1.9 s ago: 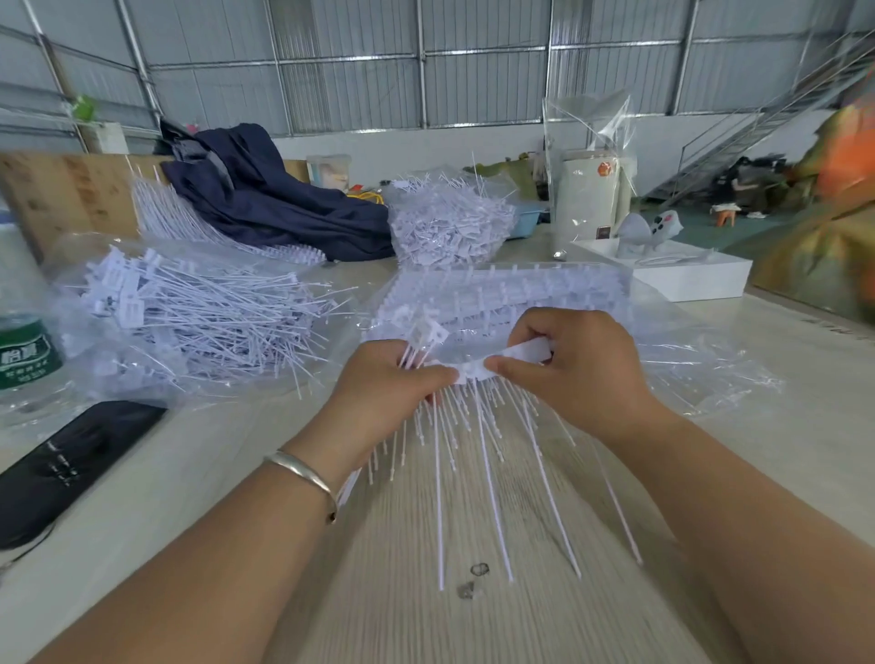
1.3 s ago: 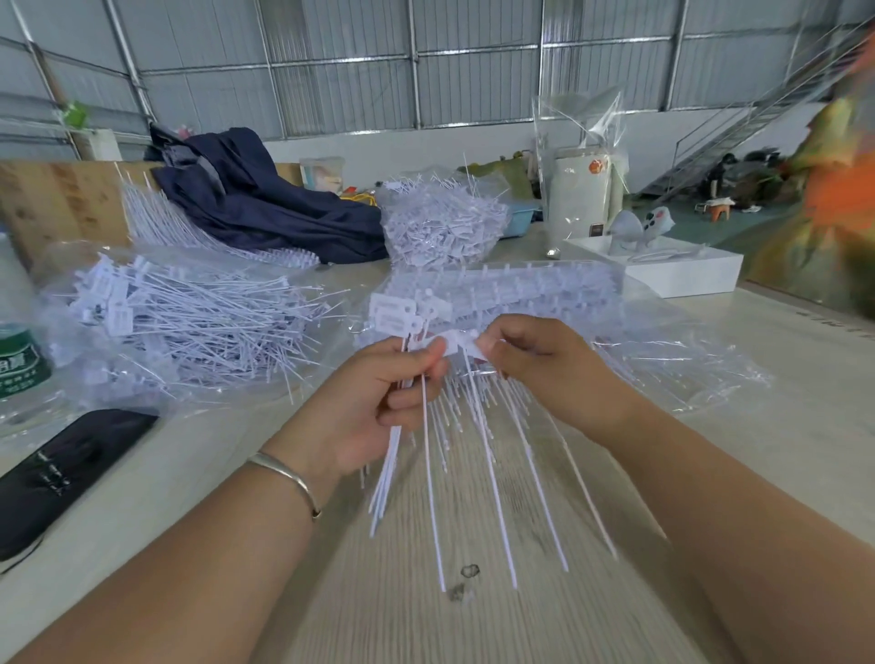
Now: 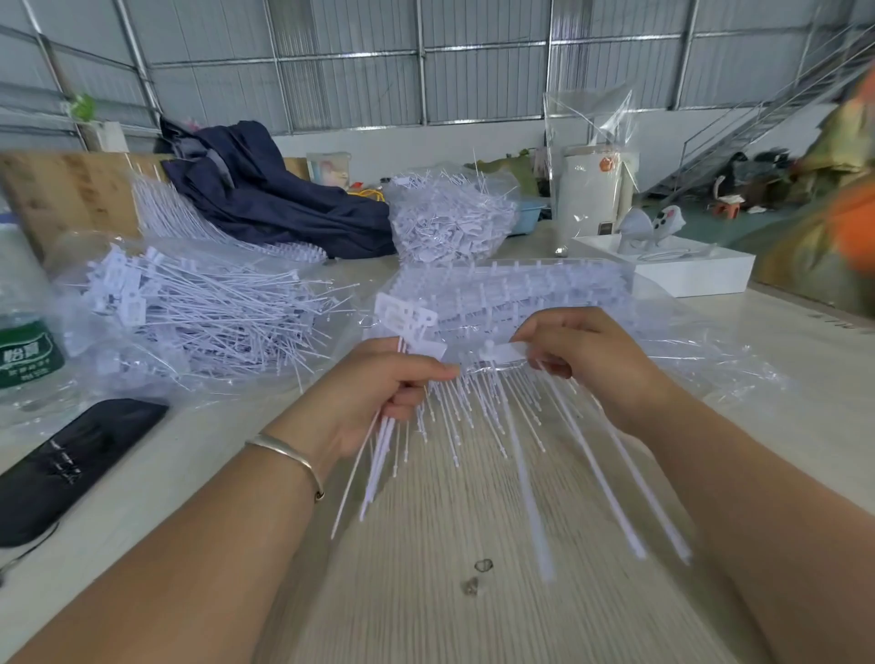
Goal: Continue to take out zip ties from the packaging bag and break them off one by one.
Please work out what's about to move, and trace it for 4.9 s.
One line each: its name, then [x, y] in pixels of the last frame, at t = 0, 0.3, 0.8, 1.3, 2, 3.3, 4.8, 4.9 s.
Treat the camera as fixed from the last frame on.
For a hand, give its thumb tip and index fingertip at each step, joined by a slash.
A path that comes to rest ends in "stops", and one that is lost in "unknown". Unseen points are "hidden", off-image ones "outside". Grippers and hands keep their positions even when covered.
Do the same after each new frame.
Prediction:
strip of joined white zip ties: [550, 404] [513, 414] [494, 412] [499, 412] [507, 420] [496, 407] [566, 423] [554, 413]
bunch of loose white zip ties: [399, 363] [395, 394] [396, 383] [422, 384] [435, 353] [419, 389] [416, 365] [410, 379]
left hand: [455, 375]/[417, 358] [453, 355]/[424, 372] [459, 370]/[440, 369] [481, 357]/[459, 363] [479, 369]/[471, 355] [474, 348]/[486, 373] [456, 408]/[428, 396] [470, 406]/[432, 383]
right hand: [528, 345]/[519, 359] [512, 362]/[497, 370] [486, 359]/[495, 367] [472, 355]/[482, 371] [488, 351]/[509, 359] [486, 345]/[493, 355] [519, 366]/[512, 380] [524, 351]/[508, 359]

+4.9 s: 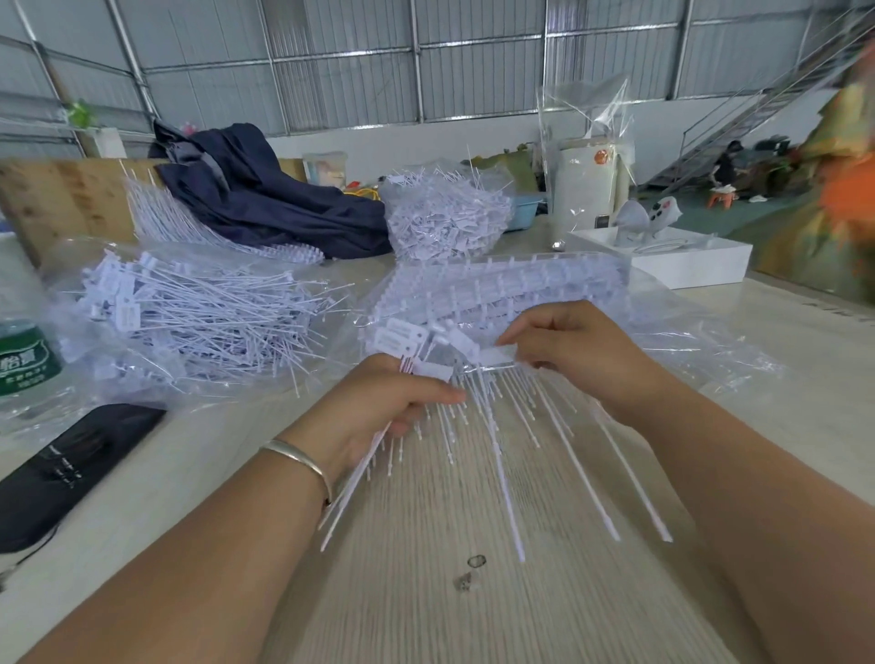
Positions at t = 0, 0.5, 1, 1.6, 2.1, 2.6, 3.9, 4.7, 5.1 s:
strip of joined white zip ties: [547, 408] [492, 416] [465, 411] [482, 413] [473, 431] [516, 413] [489, 426] [557, 442] [568, 401]
bunch of loose white zip ties: [403, 376] [398, 400] [392, 386] [410, 383] [416, 353] [427, 394] [410, 387] [446, 395] [378, 355]
left hand: [463, 402]/[426, 380] [440, 322]/[440, 374] [456, 358]/[427, 376] [473, 346]/[471, 367] [462, 376]/[437, 383] [497, 355]/[500, 396] [468, 377]/[460, 385] [482, 440]/[452, 458] [434, 374]/[410, 376]
right hand: [516, 346]/[500, 354] [491, 368]/[480, 356] [494, 355]/[491, 356] [475, 358]/[467, 352] [484, 369]/[487, 356] [478, 352]/[463, 352] [481, 371]/[474, 364] [516, 428]/[487, 420] [518, 372]/[501, 358]

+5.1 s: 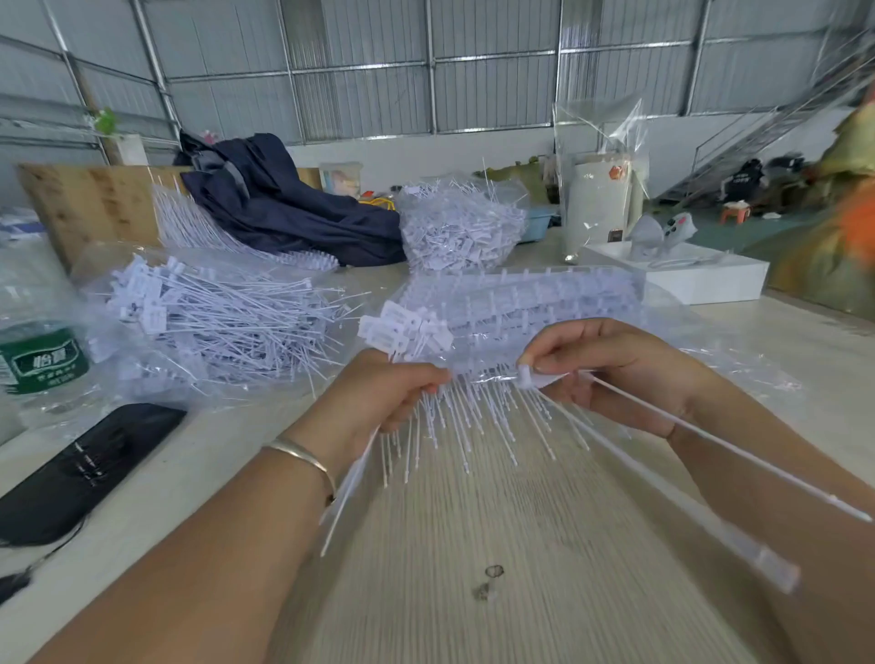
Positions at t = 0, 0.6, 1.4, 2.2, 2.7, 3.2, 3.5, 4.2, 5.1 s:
strip of joined white zip ties: [588, 413] [500, 422] [471, 402] [489, 407] [483, 415] [503, 392] [497, 390] [500, 369] [580, 334]
bunch of loose white zip ties: [396, 363] [426, 415] [411, 382] [428, 382] [428, 361] [435, 381] [428, 368] [429, 360] [415, 336]
left hand: [451, 382]/[428, 385] [464, 343]/[453, 397] [470, 362]/[446, 374] [489, 356]/[483, 364] [491, 367]/[456, 376] [488, 351]/[493, 373] [488, 344]/[478, 373] [491, 368]/[443, 395] [450, 351]/[437, 354]
right hand: [537, 383]/[521, 369] [521, 379]/[495, 376] [509, 367]/[504, 373] [499, 360]/[479, 378] [494, 356]/[510, 381] [510, 337]/[506, 347] [508, 338]/[493, 345] [510, 362]/[521, 374] [563, 298]/[575, 315]

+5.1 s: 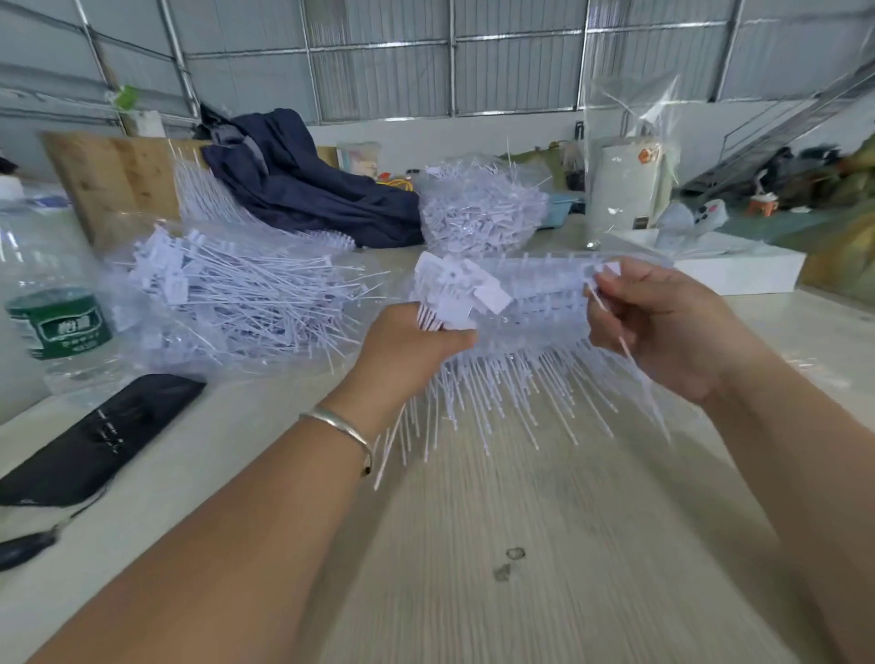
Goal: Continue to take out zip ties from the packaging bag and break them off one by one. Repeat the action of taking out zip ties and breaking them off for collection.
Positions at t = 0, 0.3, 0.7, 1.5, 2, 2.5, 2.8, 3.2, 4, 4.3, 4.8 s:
strip of joined white zip ties: [612, 318] [554, 383] [517, 363] hidden hidden hidden hidden hidden hidden hidden hidden
bunch of loose white zip ties: [437, 315] [432, 353] [477, 375] [448, 337] [393, 294] [265, 149] [220, 269] hidden hidden hidden hidden
clear bag of loose zip ties: [235, 297] [235, 297] [235, 297] [235, 297] [235, 297] [235, 297] [231, 299] [227, 298] [218, 277] [207, 291] [222, 293]
left hand: [473, 332]/[460, 335] [467, 297]/[442, 338] [493, 313]/[505, 353] [466, 279]/[476, 334] [437, 265]/[439, 324] [277, 297]/[282, 293] [178, 305]/[156, 298] [193, 313]/[191, 314] [200, 271]/[201, 250] [223, 276]/[212, 270] [399, 344]/[406, 375]
right hand: [596, 280]/[608, 298] [534, 329]/[530, 340] [528, 326]/[552, 339] [459, 407]/[449, 396] [463, 338]/[471, 370] [320, 189]/[340, 219] [316, 284]/[300, 282] [317, 295]/[308, 306] [247, 314]/[252, 305] [260, 285]/[266, 288] [482, 316]/[475, 336]

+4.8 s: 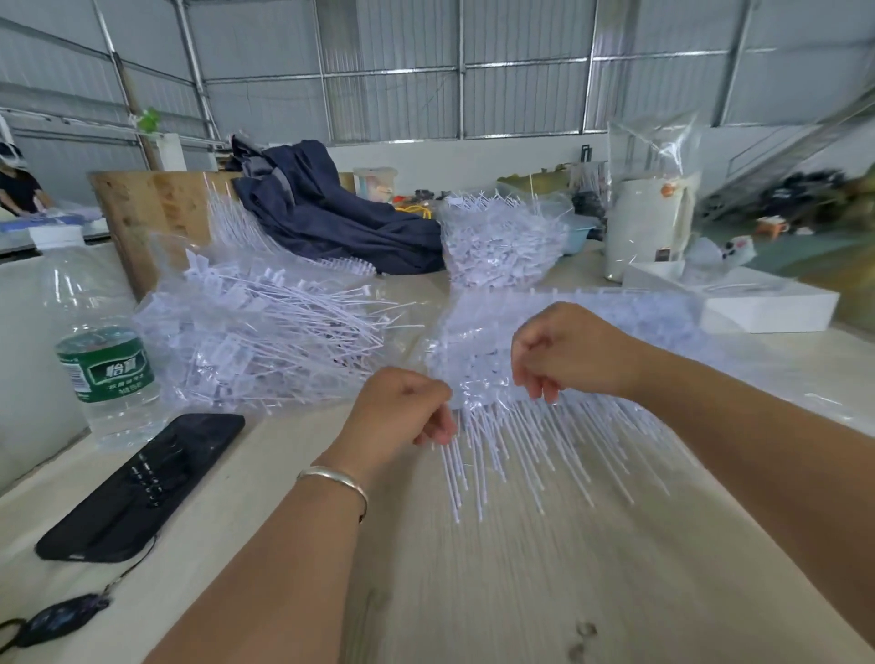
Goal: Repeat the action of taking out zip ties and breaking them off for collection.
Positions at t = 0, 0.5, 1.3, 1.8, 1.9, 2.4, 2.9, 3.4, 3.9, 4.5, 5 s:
strip of joined white zip ties: hidden hidden hidden hidden hidden [499, 409] [556, 463] [583, 484] [625, 550] [645, 499] [659, 400]
left hand: [443, 391]/[452, 424] [494, 405]/[473, 366] [459, 385]/[436, 369] [422, 397]/[429, 389] [433, 397]/[436, 388] [456, 406]/[458, 387] [477, 478]/[510, 481] [556, 479]/[528, 483] [490, 501]/[504, 498] [513, 461]/[533, 445] [508, 402]/[511, 414]
right hand: [530, 366]/[525, 388] [580, 403]/[590, 379] [575, 420]/[595, 390] [579, 410]/[593, 376] [580, 404]/[590, 362] [519, 407]/[510, 395] [504, 374]/[506, 373] [621, 374]/[622, 381] [620, 382]/[619, 394] [592, 433]/[623, 470] [605, 349]/[669, 351]

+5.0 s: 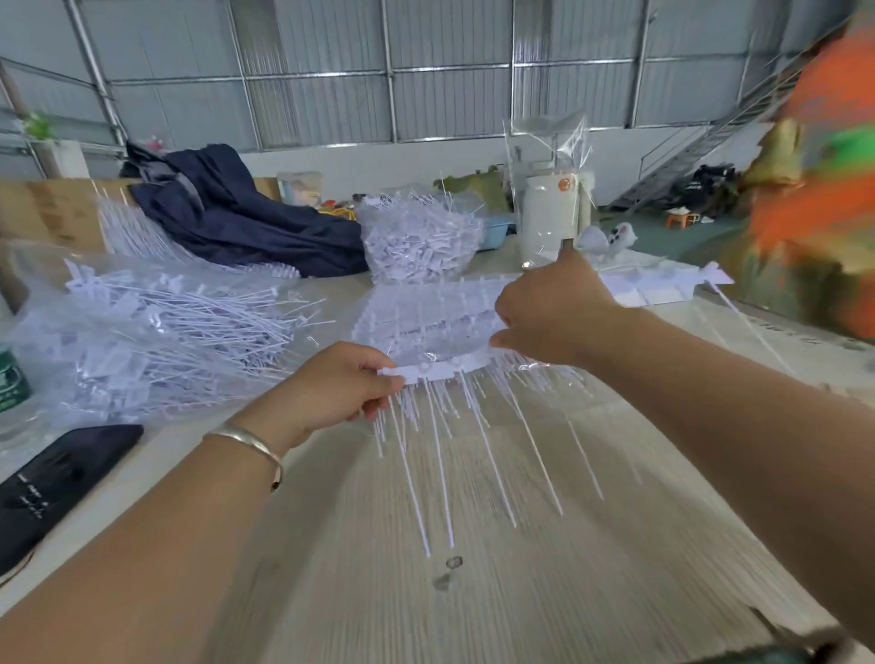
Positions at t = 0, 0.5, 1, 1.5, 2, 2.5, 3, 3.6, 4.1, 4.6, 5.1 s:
strip of joined white zip ties: [526, 363] [531, 400] [540, 392] [536, 396] [528, 388] [542, 403] [546, 407] [549, 404] [546, 398] [544, 399] [528, 390]
single white zip tie: hidden hidden hidden hidden hidden hidden hidden [348, 444] [365, 441] [364, 442] [369, 433]
left hand: [400, 379]/[403, 390] [406, 389]/[402, 406] [424, 362]/[411, 358] [405, 371]/[386, 372] [419, 360]/[434, 362] [414, 386]/[405, 392] [414, 394]/[411, 395] [404, 380]/[388, 383] [406, 368]/[390, 380] [423, 390]/[409, 392] [411, 376]/[400, 376]
right hand: [482, 323]/[531, 319] [446, 376]/[460, 396] [448, 347]/[461, 364] [443, 351]/[477, 375] [419, 355]/[447, 383] [440, 370]/[483, 397] [432, 379]/[478, 407] [440, 370]/[444, 385] [443, 374]/[463, 386] [440, 370]/[439, 376] [444, 355]/[494, 379]

